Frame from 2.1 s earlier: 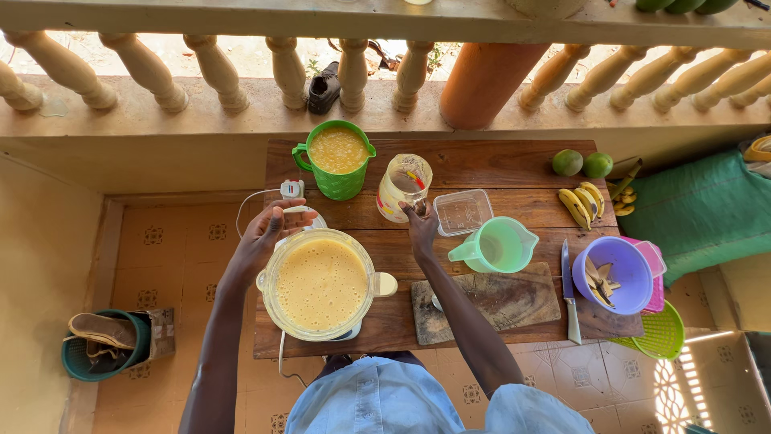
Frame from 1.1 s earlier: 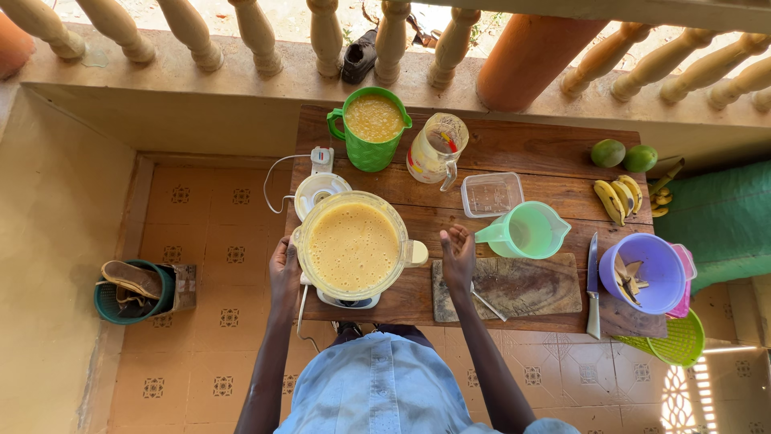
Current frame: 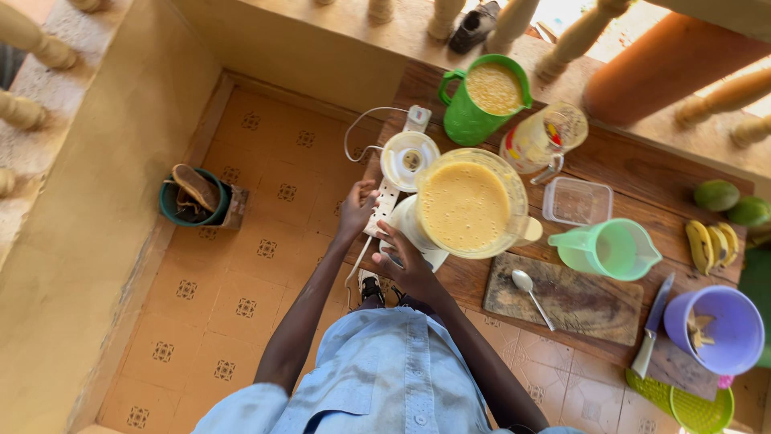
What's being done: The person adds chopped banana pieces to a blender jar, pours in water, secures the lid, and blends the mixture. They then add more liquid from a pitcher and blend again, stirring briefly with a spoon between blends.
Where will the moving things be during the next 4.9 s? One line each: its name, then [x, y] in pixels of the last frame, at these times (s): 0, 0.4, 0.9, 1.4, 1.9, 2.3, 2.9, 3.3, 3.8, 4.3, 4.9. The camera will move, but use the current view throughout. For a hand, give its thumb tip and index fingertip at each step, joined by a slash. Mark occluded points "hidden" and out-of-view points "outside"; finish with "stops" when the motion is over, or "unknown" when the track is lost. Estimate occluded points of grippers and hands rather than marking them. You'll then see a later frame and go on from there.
white blender lid: [411, 160] [409, 160] [408, 159] [359, 151] [454, 122] [495, 164] [473, 188] [475, 189] [474, 191] [474, 195] [473, 188]
left hand: [376, 192]/[373, 182] [389, 162]/[383, 157] [389, 165]/[381, 161] [343, 164]/[342, 144] [410, 134]/[409, 118] [457, 223]/[482, 222] [433, 239]/[449, 243] [436, 244]/[449, 240] [443, 249]/[448, 243] [455, 257]/[461, 250] [465, 256]/[468, 246]
right hand: [375, 256]/[379, 223] [385, 261]/[382, 241] [414, 276]/[407, 255] [478, 316]/[452, 281] [550, 76]/[521, 63] [585, 129]/[551, 112] [516, 195]/[522, 162] [488, 213]/[500, 166] [472, 231]/[480, 162] [480, 239]/[476, 167] [482, 232]/[473, 165]

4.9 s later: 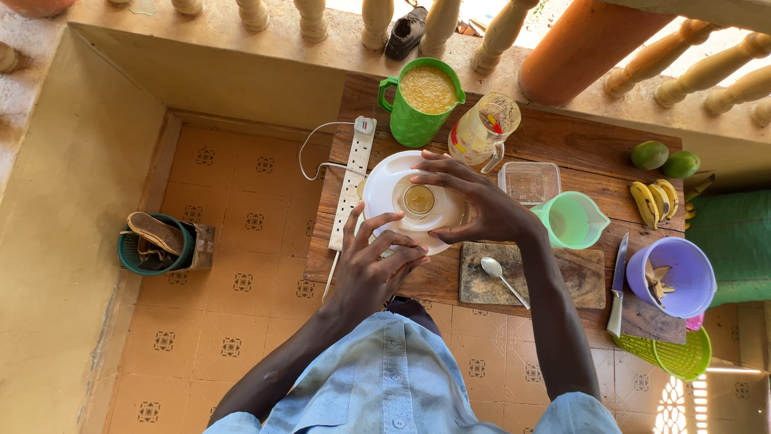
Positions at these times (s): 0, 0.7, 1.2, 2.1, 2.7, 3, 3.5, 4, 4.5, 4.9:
white blender lid: [417, 201] [412, 202] [417, 197] [409, 187] [408, 188] [410, 188] [412, 190] [416, 189] [414, 194] [419, 200]
left hand: [422, 267]/[422, 257] [406, 263]/[416, 254] [383, 271]/[372, 260] [378, 265]/[370, 261] [375, 271]/[377, 265] [360, 241]/[354, 235] [399, 199]/[408, 180] [411, 207]/[412, 184] [411, 229]/[408, 197] [415, 237]/[406, 205]
right hand: [433, 242]/[412, 180] [415, 243]/[407, 176] [398, 223]/[416, 173] [390, 218]/[391, 165] [388, 221]/[388, 168] [391, 220]/[391, 167] [395, 213]/[402, 161] [401, 218]/[411, 166] [431, 197]/[433, 160] [451, 207]/[457, 175]

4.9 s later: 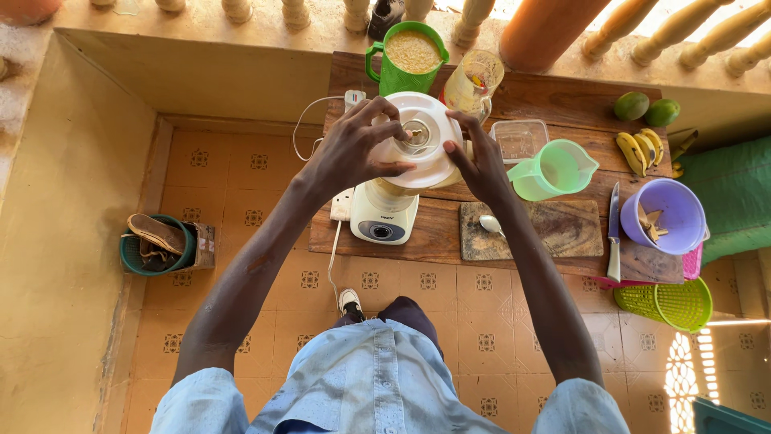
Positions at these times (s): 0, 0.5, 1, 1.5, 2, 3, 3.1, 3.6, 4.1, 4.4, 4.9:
left hand: [414, 171]/[403, 142] [415, 171]/[401, 143] [416, 163]/[401, 140] [413, 172]/[401, 139] [419, 177]/[404, 137] [418, 185]/[413, 112] stops
right hand: [446, 142]/[448, 114] [450, 145]/[449, 118] [465, 143]/[454, 141] [458, 149]/[452, 154] [463, 149]/[457, 161] [463, 151]/[456, 164] [464, 151]/[457, 163] [464, 151]/[457, 162] [468, 149]/[468, 109] [466, 149]/[468, 107] [462, 151]/[453, 142]

